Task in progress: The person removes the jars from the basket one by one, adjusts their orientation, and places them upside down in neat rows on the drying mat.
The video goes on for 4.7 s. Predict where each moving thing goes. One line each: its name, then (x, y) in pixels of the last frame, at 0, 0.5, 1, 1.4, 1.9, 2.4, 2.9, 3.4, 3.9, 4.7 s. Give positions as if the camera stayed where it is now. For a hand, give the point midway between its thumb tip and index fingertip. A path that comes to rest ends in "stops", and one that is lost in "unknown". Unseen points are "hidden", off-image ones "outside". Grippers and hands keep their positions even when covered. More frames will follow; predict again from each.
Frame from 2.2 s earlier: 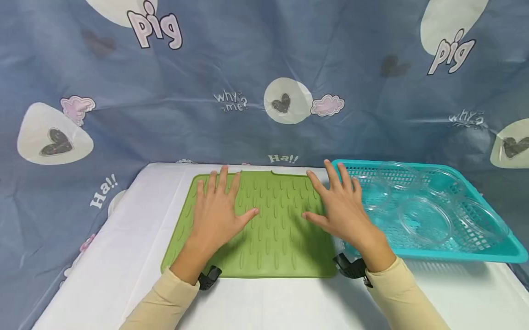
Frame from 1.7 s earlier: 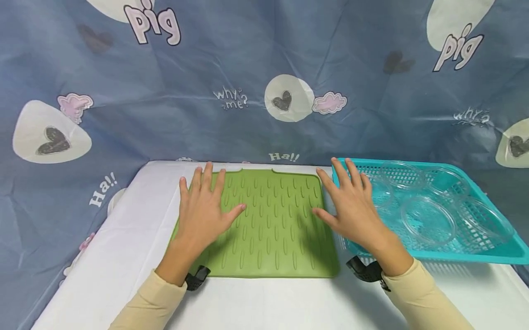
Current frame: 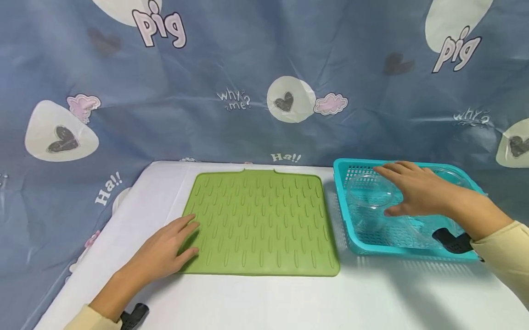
clear plastic jar: (369, 200) (369, 200) (369, 200) (369, 200) (367, 197) (369, 193) (369, 179) (369, 174) (366, 164) (363, 157)
left hand: (193, 235) (195, 247) stops
right hand: (372, 191) (364, 194) (358, 191) (358, 191) (356, 189) (361, 186) (369, 169) (369, 162) (366, 155) (360, 146)

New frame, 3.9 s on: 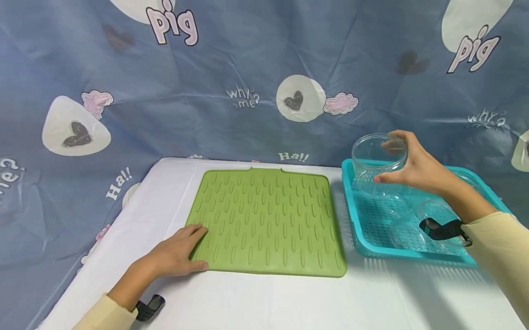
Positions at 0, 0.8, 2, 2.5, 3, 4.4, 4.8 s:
clear plastic jar: (378, 165) (373, 158) (324, 157) (307, 163) (280, 177) (265, 189) (264, 194)
left hand: (203, 247) (204, 247) (205, 247) (204, 248) (204, 248) (206, 231) (227, 200)
right hand: (376, 155) (370, 146) (320, 150) (299, 159) (270, 175) (256, 187) (257, 193)

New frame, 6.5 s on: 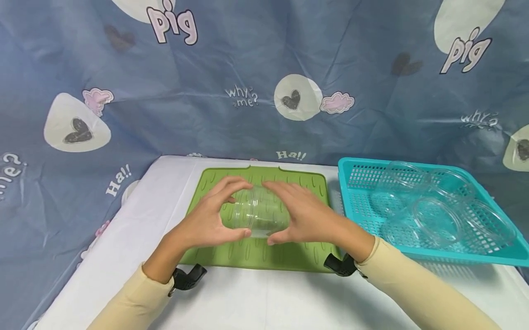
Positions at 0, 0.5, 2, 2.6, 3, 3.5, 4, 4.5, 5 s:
clear plastic jar: (263, 212) (269, 207) (266, 175) (255, 163) (252, 159) (242, 159) (231, 166) (223, 164) (215, 166)
left hand: (247, 209) (237, 201) (191, 238) (191, 246) (194, 247) stops
right hand: (259, 211) (276, 200) (268, 168) (256, 155) (248, 152) (236, 151) (224, 157) (217, 153) (210, 153)

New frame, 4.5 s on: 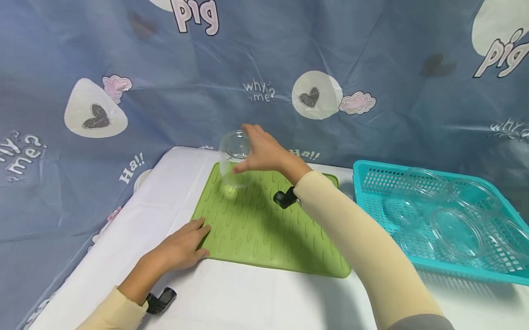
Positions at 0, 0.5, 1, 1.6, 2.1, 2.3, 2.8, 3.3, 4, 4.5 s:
clear plastic jar: (236, 159) (229, 161) (237, 162) (234, 166) stops
right hand: (231, 148) (225, 147) (226, 148) (225, 152) (224, 156) (228, 157) (230, 157) (231, 157) (236, 158) (265, 179)

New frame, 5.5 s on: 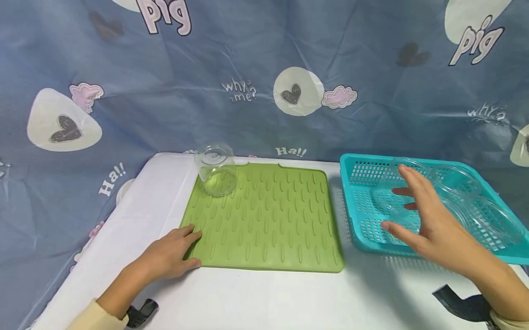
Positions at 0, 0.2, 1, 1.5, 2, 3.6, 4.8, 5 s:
clear plastic jar: (424, 223) (424, 223) (424, 223) (426, 221) (421, 217) (442, 206) (414, 180) (413, 174)
right hand: (385, 199) (400, 203) (439, 199) (425, 209) (419, 212) (440, 201) (414, 170) (410, 163)

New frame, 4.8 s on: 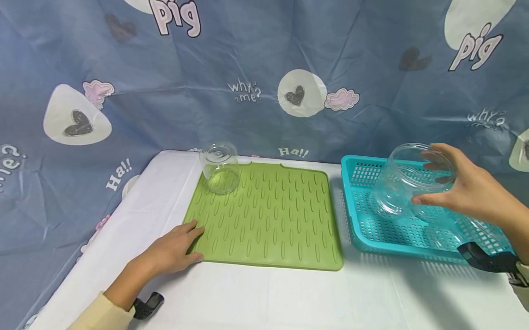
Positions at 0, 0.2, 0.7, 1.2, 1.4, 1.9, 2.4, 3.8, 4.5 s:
clear plastic jar: (412, 181) (411, 175) (405, 156) (386, 142) (378, 137) (344, 139) (319, 144) (308, 154) (299, 161)
right hand: (412, 171) (409, 164) (404, 144) (383, 127) (376, 123) (340, 127) (314, 134) (304, 145) (288, 156)

